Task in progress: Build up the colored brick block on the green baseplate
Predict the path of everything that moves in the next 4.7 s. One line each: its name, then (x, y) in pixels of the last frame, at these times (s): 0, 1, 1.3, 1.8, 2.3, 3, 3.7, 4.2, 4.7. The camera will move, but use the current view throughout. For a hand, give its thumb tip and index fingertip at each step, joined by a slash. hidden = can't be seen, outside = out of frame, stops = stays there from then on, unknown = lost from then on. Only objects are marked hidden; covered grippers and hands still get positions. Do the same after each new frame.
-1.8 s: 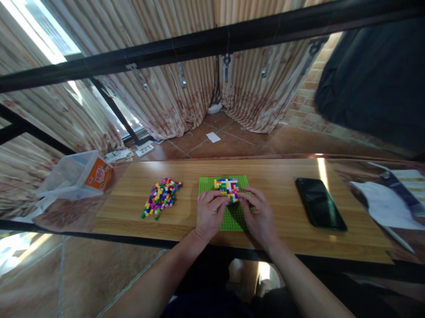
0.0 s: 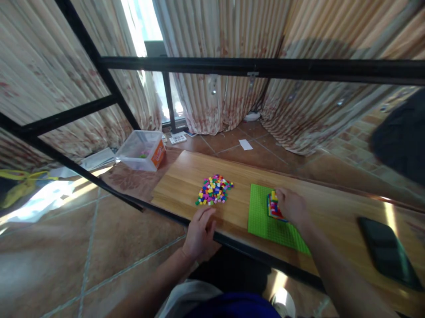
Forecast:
small yellow brick: hidden (260, 214) (263, 203) (269, 201) (268, 200) (265, 200) (267, 200) hidden hidden
left hand: (214, 222)/(218, 212) (257, 214)/(260, 217) (260, 205)/(267, 207) (265, 205)/(272, 202) (266, 205)/(269, 201) (267, 201)/(265, 200) (267, 203)/(265, 202) (222, 199)/(222, 195) (228, 195)/(230, 196)
right hand: (278, 191)/(274, 191) (294, 206)/(290, 202) (297, 215)/(292, 212) (297, 214)/(290, 212) stops

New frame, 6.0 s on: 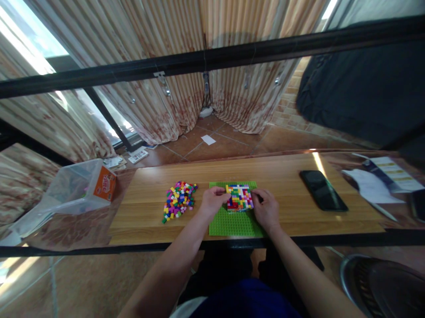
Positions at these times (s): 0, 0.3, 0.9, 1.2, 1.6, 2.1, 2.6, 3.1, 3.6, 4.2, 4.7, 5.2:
small green brick: (164, 221) (164, 221) (164, 221) (164, 221) (164, 222) (164, 223) (173, 222) (223, 203) (230, 200) (228, 203) (228, 201) hidden
left hand: (231, 195)/(228, 193) (233, 195)/(227, 192) (234, 194)/(226, 193) (213, 211)/(211, 209) (176, 222)/(174, 218) (164, 226)/(164, 221) (176, 223)/(177, 221) (223, 206)/(225, 204) (229, 201)/(230, 200) (228, 203)/(231, 205) (229, 202)/(232, 200) (229, 202)/(233, 200)

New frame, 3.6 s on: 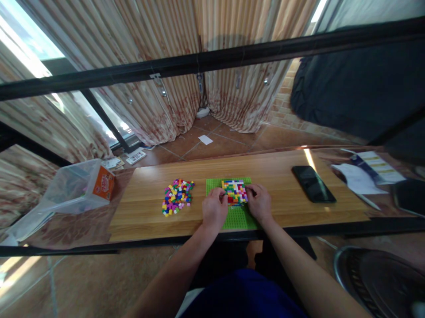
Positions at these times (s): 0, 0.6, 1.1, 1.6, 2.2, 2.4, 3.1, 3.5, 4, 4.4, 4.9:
left hand: (224, 197)/(225, 195) (224, 198)/(226, 200) (224, 197)/(227, 195) (224, 197)/(229, 195) (225, 196)/(228, 196) (225, 195)/(229, 195) (224, 198)/(229, 194) (209, 211)/(213, 204) (189, 207)/(190, 207) (193, 205)/(195, 207) (224, 198)/(227, 198)

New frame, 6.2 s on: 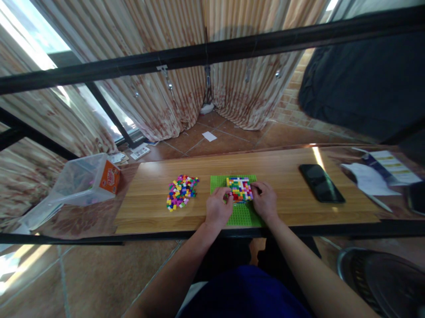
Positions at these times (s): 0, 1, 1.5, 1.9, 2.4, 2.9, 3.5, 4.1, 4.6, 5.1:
small pink brick: (230, 193) (227, 189) (221, 192) (227, 191) stops
left hand: (230, 197)/(232, 192) (224, 193)/(229, 190) (221, 193)/(223, 193) (227, 192)/(230, 193) (228, 191)/(231, 192) stops

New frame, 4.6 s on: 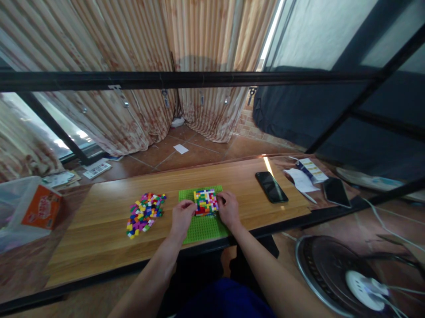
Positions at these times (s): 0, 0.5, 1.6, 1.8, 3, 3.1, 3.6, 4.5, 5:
small red brick: hidden hidden hidden hidden hidden hidden (129, 243) (199, 212) (205, 212)
left hand: (197, 206)/(196, 208) (197, 205)/(196, 208) (198, 201)/(196, 208) (198, 201)/(196, 208) (138, 242)/(141, 234) (136, 242)/(138, 232) (132, 245)/(135, 234) (197, 216)/(202, 214) (205, 215)/(207, 210)

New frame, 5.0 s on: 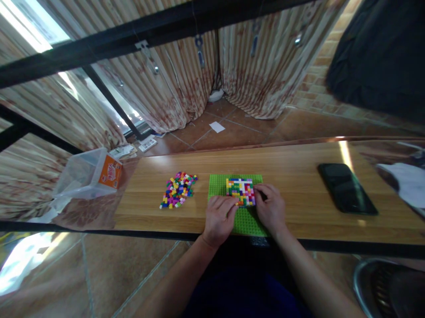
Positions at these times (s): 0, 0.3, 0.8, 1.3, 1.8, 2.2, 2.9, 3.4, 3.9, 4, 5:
left hand: (237, 206)/(240, 201) (237, 204)/(237, 202) (236, 205)/(240, 203) (235, 204)/(239, 203) (236, 204)/(236, 200) (237, 205)/(236, 198) (236, 205)/(237, 199) (236, 205)/(237, 199) (228, 213)/(227, 202) (205, 214)/(204, 204) (181, 206)/(182, 205)
right hand: (256, 191)/(251, 189) (256, 191)/(251, 190) (256, 191)/(251, 190) (256, 191)/(251, 190) (256, 190)/(251, 190) (248, 195)/(257, 179) (242, 202)/(252, 182) (242, 203)/(251, 182) (240, 204)/(250, 183) (243, 203)/(255, 183) (258, 199)/(263, 188)

